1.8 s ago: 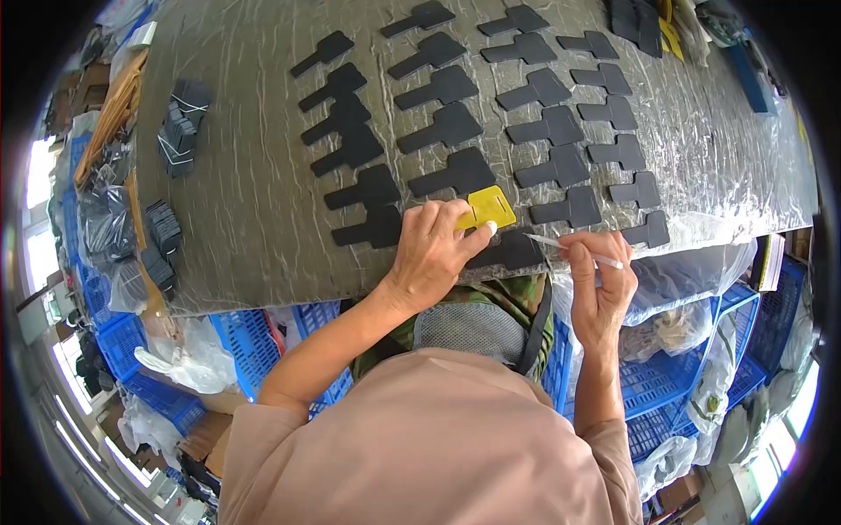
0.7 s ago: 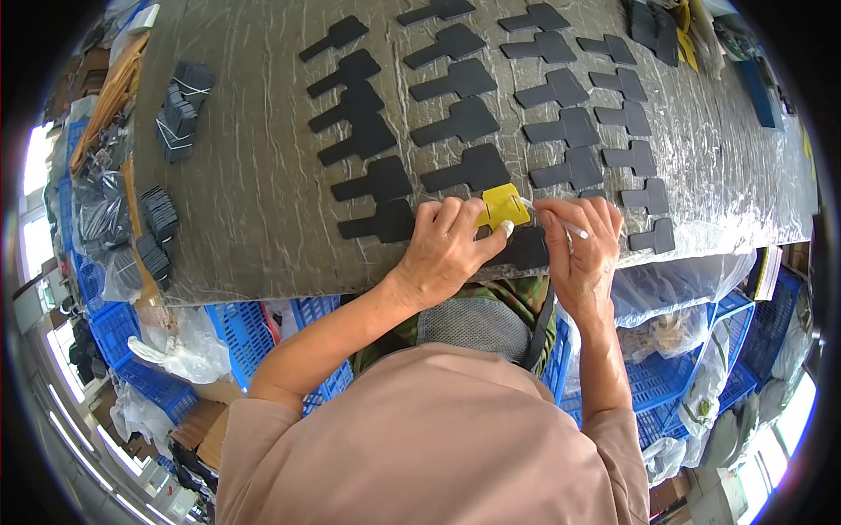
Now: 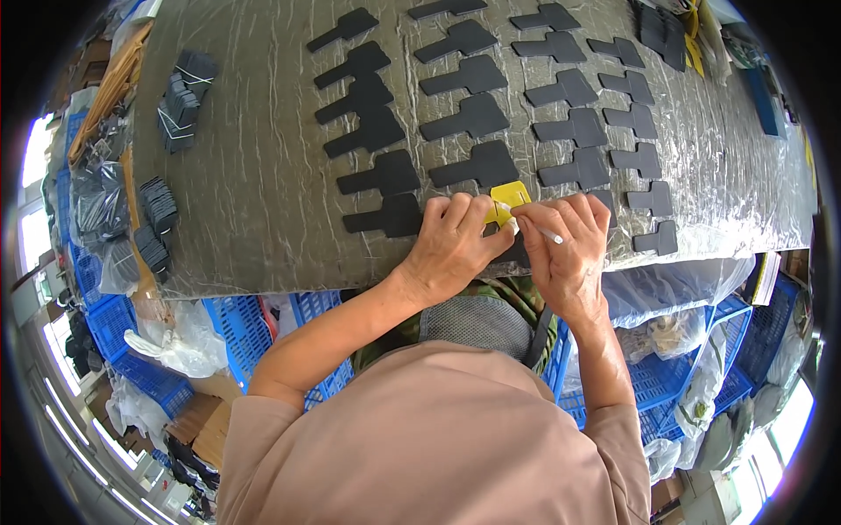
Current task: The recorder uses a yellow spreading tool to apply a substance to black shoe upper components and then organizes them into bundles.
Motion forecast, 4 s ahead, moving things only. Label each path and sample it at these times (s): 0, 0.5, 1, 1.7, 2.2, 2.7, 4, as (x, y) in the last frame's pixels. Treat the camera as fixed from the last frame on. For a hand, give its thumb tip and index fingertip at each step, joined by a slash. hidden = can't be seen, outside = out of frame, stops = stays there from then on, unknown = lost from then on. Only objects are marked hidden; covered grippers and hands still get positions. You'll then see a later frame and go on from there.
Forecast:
yellow plastic template: (507, 201) (500, 185) (488, 164) (491, 166) (490, 164) (489, 160) (482, 123)
white marking pen: (532, 222) (589, 211) (583, 209) (547, 166) (523, 174) (523, 169) (536, 114)
left hand: (479, 233)/(508, 226) (471, 221)/(503, 208) (459, 191)/(492, 183) (460, 195)/(496, 189) (466, 195)/(495, 186) (466, 193)/(492, 185) (459, 156)/(487, 143)
right hand: (523, 218)/(523, 211) (584, 203)/(575, 199) (578, 201)/(571, 197) (541, 161)/(535, 155) (517, 172)/(516, 168) (513, 168)/(512, 166) (528, 112)/(523, 105)

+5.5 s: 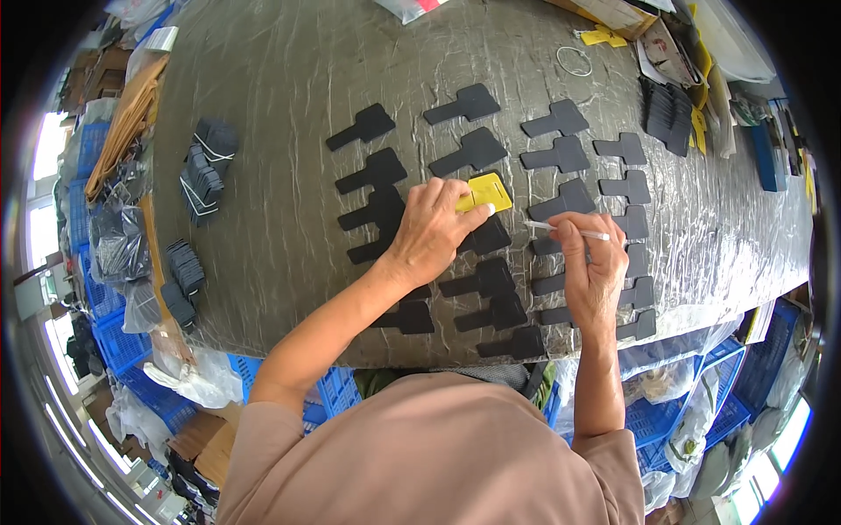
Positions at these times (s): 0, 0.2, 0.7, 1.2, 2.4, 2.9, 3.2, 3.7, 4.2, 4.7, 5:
yellow plastic template: (485, 193) (486, 190) (488, 191) (490, 190) (488, 183) (482, 150) stops
white marking pen: (568, 230) (566, 226) (560, 217) (535, 191) (552, 184) (565, 178) (558, 167) (549, 149) (524, 138) (509, 148) (499, 150)
left hand: (458, 219)/(488, 209) (459, 217)/(491, 206) (459, 215)/(499, 208) (472, 222)/(492, 211) (469, 212)/(496, 201) (463, 179)/(491, 163) (461, 183)/(491, 167) (458, 183)/(498, 169) (464, 183)/(499, 168) (468, 182)/(495, 168) (475, 185)/(490, 169)
right hand: (563, 223)/(556, 221) (561, 221)/(555, 219) (553, 211)/(547, 211) (526, 188)/(524, 182) (543, 180)/(539, 179) (559, 173)/(553, 172) (553, 165)/(547, 164) (542, 145)/(540, 144) (517, 137)/(515, 134) (500, 147)/(501, 143) (492, 149)/(494, 146)

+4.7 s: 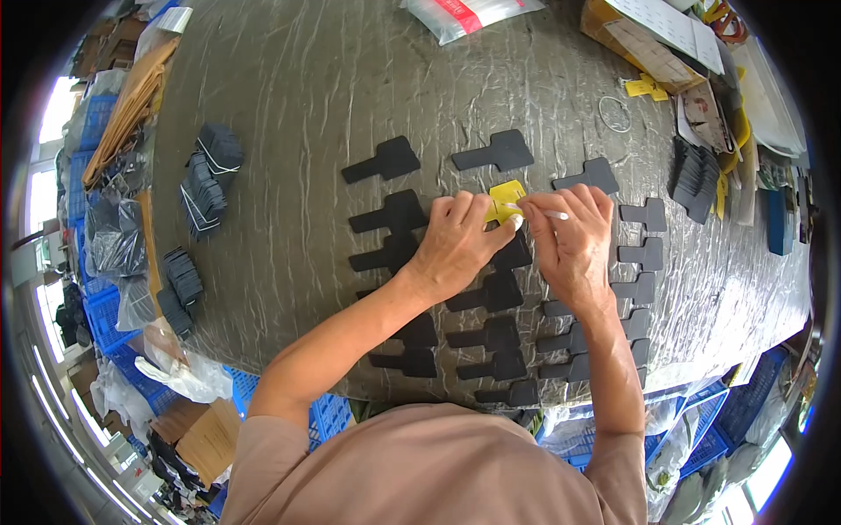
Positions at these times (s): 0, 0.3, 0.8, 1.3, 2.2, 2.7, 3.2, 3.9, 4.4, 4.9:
yellow plastic template: (505, 199) (504, 199) (507, 169) (505, 152) (506, 152) (508, 152) (505, 150) (412, 197) (421, 353) (426, 347)
white marking pen: (537, 211) (527, 212) (585, 195) (582, 193) (571, 162) (557, 157) (528, 147) (624, 304) (495, 411) (480, 406)
left hand: (486, 229)/(517, 221) (494, 235)/(511, 221) (480, 199)/(509, 190) (478, 175)/(509, 168) (480, 176)/(521, 169) (486, 177)/(519, 169) (493, 181)/(513, 172) (375, 224)/(408, 208) (390, 364)/(413, 363) (399, 357)/(425, 363)
right hand: (528, 208)/(531, 205) (519, 208)/(523, 207) (581, 189)/(575, 188) (577, 187)/(572, 187) (563, 159)/(559, 156) (551, 154)/(549, 150) (521, 145)/(521, 145) (639, 301)/(624, 295) (493, 407)/(488, 402) (476, 401)/(472, 399)

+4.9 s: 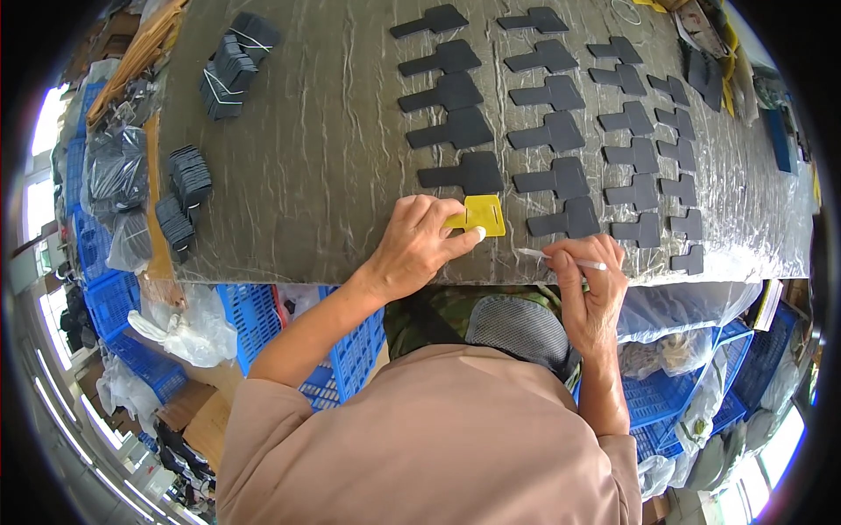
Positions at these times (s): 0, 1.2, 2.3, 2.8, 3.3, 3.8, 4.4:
yellow plastic template: (481, 215) (483, 214) (478, 175) stops
white marking pen: (562, 259) (509, 230) (568, 212) (557, 208) (538, 186) (533, 193) (498, 185)
left hand: (447, 235)/(482, 232) (454, 237)/(480, 233) (447, 197)/(479, 195) (450, 197)/(479, 197) (446, 199)/(481, 196) (449, 199)/(479, 195) (457, 202)/(477, 197)
right hand: (558, 253)/(552, 252) (501, 229)/(498, 221) (565, 203)/(558, 202) (552, 202)/(547, 200) (529, 184)/(524, 175) (524, 188)/(520, 179) (491, 185)/(490, 173)

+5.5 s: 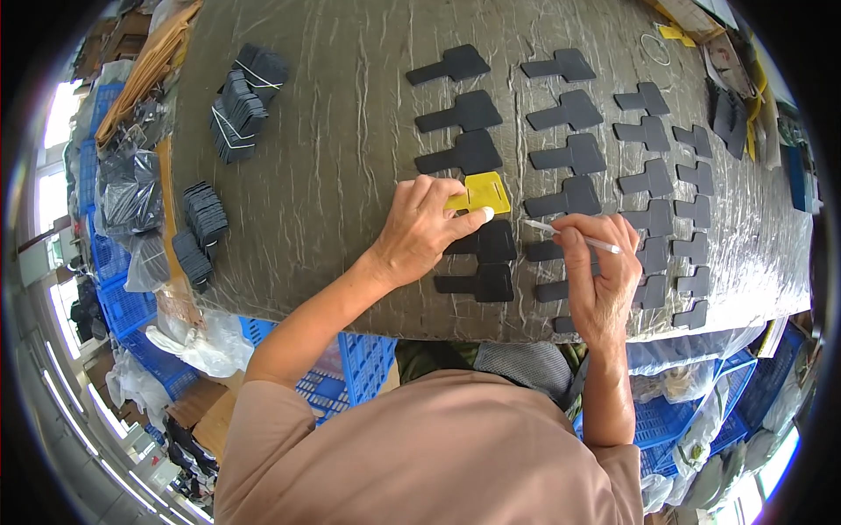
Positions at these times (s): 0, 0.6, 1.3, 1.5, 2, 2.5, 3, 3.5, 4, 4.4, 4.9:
yellow plastic template: (484, 193) (485, 192) (488, 192) (487, 191) (485, 190) (484, 188) (475, 154) stops
white marking pen: (572, 235) (541, 209) (531, 206) (536, 215) (502, 207) (511, 205) (571, 196) (566, 184) (559, 184) (557, 170) (545, 157)
left hand: (447, 213)/(489, 212) (453, 216)/(490, 215) (455, 218)/(491, 212) (458, 219)/(491, 212) (466, 221)/(484, 213) (465, 220)/(490, 213) (443, 176)/(477, 169) (442, 178)/(489, 171) (447, 177)/(481, 171) stops
right hand: (566, 232)/(560, 227) (534, 208)/(529, 198) (524, 203)/(519, 193) (529, 210)/(525, 200) (497, 205)/(494, 201) (500, 203)/(496, 200) (568, 190)/(561, 186) (560, 179)/(553, 176) (554, 182)/(549, 176) (548, 165)/(546, 159) (532, 151)/(530, 149)

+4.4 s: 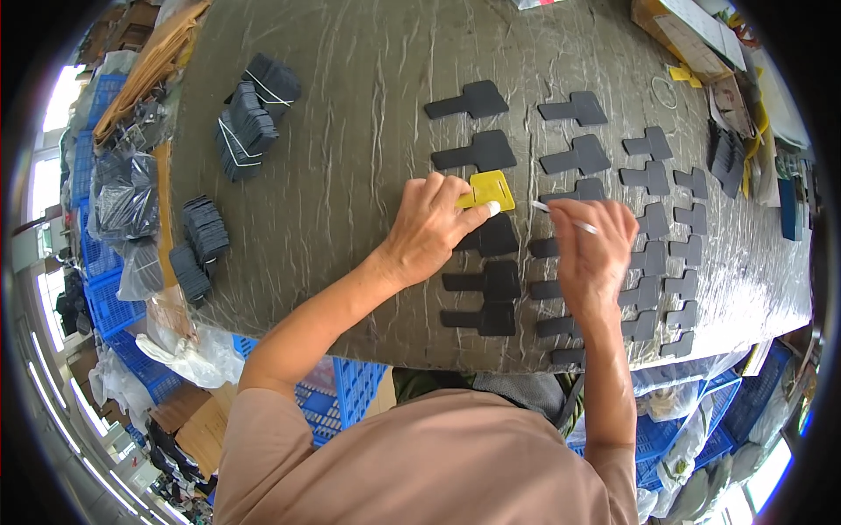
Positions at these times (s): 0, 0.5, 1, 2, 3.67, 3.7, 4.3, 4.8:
yellow plastic template: (489, 192) (485, 190) (487, 191) (486, 189) (489, 155) stops
white marking pen: (565, 217) (555, 203) (538, 195) (504, 199) (543, 150) (542, 150) (537, 151) (515, 151)
left hand: (462, 214)/(491, 207) (456, 215)/(488, 208) (460, 215)/(491, 209) (470, 220)/(486, 209) (462, 180)/(494, 171) (463, 180)/(494, 171) (468, 183)/(491, 173) (469, 181)/(493, 172)
right hand: (558, 211)/(556, 205) (543, 196)/(542, 195) (531, 197)/(529, 186) (500, 199)/(499, 190) (539, 152)/(534, 143) (537, 152)/(532, 142) (532, 153)/(527, 141) (511, 153)/(507, 142)

